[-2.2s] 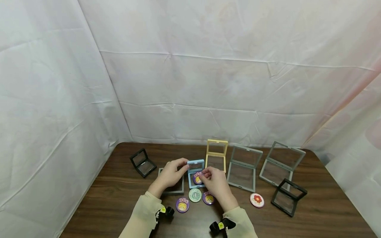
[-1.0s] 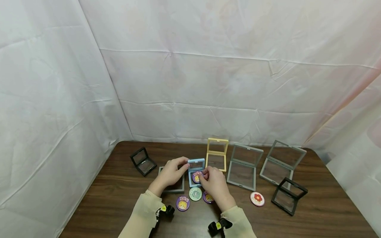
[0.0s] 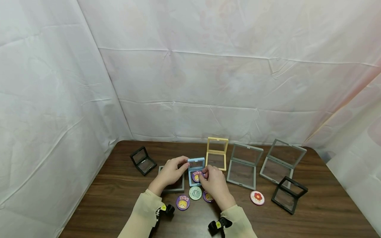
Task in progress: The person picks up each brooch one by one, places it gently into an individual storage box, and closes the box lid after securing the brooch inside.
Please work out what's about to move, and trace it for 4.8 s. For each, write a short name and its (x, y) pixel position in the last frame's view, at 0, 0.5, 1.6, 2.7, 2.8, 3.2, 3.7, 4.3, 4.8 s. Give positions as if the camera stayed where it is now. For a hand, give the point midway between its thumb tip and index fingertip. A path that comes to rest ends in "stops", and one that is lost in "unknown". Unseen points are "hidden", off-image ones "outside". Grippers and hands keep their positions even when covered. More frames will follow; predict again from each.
left hand: (189, 164) (189, 165) (192, 169) (194, 176) (194, 176) unknown

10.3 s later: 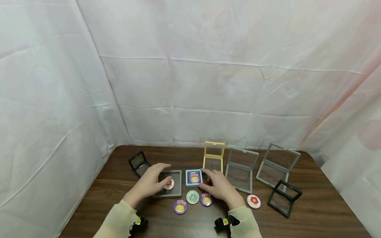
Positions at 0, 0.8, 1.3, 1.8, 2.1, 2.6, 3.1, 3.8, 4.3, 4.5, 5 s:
small black box: (141, 165) (141, 165) (141, 166) (142, 166) (141, 168) (143, 172) stops
left hand: (169, 173) (126, 161) (130, 162) (129, 164) (130, 165) (134, 168) stops
right hand: (199, 179) (199, 178) (199, 179) (199, 178) (199, 178) (199, 178) (200, 178) (205, 184) (205, 194) (206, 197) (205, 201)

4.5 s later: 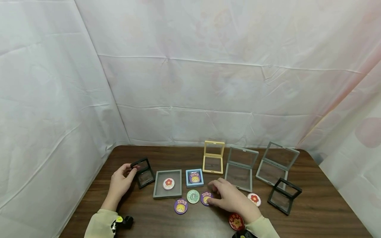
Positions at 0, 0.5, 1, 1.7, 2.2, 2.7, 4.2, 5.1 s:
round purple brooch: (207, 199) (207, 198) (207, 199) (207, 199) (208, 197) (210, 195) (211, 191) (201, 181)
right hand: (207, 196) (206, 200) (207, 201) (208, 200) (209, 199) (210, 197) (209, 195) (200, 183)

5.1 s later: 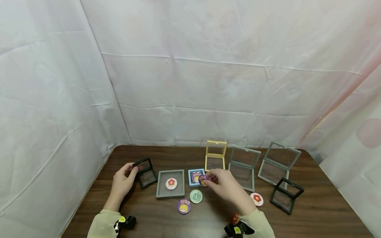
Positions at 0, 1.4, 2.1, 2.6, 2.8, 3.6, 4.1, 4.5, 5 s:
round purple brooch: (205, 180) (155, 172) (154, 175) (149, 177) stops
left hand: (136, 167) (135, 166) (135, 166) (135, 166) (135, 166) (135, 166) (136, 166) (135, 168) (139, 175)
right hand: (203, 183) (155, 171) (152, 174) (150, 176) (150, 176) (150, 178) (150, 176) (151, 166) (149, 170)

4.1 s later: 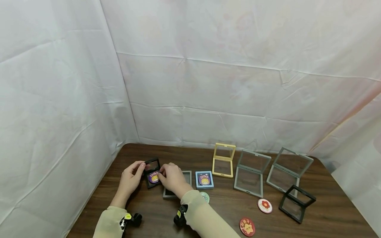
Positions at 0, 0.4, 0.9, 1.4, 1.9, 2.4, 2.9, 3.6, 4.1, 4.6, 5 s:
left hand: (143, 165) (143, 167) (147, 174) (146, 173) (146, 177) (147, 178) unknown
right hand: (158, 175) (159, 165) (157, 170) (158, 174) (159, 177) (159, 180) (158, 177) stops

